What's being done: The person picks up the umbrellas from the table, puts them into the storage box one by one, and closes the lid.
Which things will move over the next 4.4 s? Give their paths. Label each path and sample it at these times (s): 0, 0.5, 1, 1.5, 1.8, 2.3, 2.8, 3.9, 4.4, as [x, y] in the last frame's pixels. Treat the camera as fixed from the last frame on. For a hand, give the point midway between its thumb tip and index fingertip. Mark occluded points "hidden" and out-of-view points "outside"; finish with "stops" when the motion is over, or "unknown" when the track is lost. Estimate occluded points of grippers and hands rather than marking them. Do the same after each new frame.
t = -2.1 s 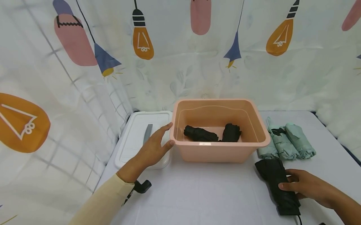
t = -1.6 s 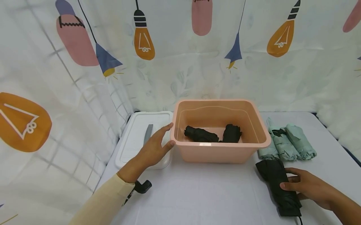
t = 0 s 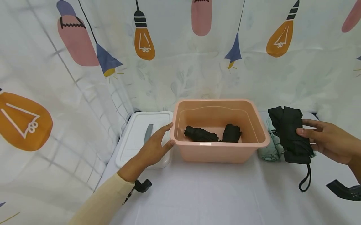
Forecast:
black folded umbrella: [292, 134] [282, 126] [274, 122] [266, 119] [263, 119] [250, 120] [220, 131] stops
right hand: [298, 126] [288, 116] unknown

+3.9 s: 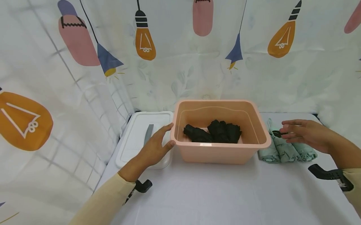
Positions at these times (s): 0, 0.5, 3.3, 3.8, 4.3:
mint green folded umbrella: [305, 150] [305, 150] hidden hidden [307, 133]
right hand: [280, 126] [298, 130] unknown

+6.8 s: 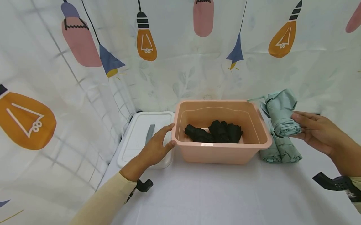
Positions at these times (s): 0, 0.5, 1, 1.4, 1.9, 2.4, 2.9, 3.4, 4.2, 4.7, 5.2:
mint green folded umbrella: hidden [273, 114] [240, 132] stops

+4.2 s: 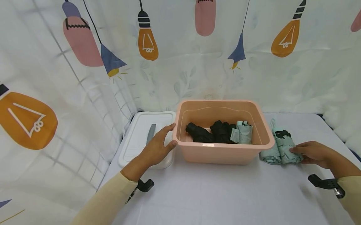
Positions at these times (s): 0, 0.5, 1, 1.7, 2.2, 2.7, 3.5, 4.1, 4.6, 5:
mint green folded umbrella with black patch: [288, 147] [285, 148] [286, 148] [291, 141] [291, 134] [290, 126] [279, 117] [265, 116] [255, 116] [250, 117]
right hand: [291, 151] [288, 152] [288, 149] [297, 142] unknown

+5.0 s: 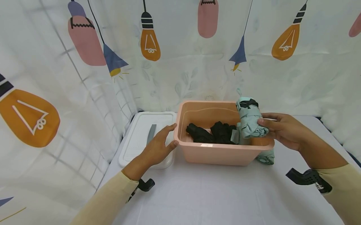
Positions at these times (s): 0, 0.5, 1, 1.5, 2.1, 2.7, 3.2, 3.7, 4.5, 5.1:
mint green folded umbrella with black patch: [251, 118] [244, 118] [237, 119] [194, 132] stops
right hand: [255, 118] [248, 118] [240, 118] [244, 117] [270, 116] [281, 125] [280, 137] [271, 148] unknown

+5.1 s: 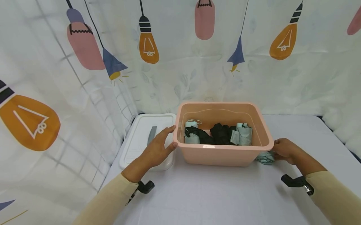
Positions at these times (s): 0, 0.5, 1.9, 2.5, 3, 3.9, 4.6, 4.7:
mint green folded umbrella: [266, 157] [268, 158] hidden [287, 124] [281, 120] [265, 116] [249, 116] [247, 116]

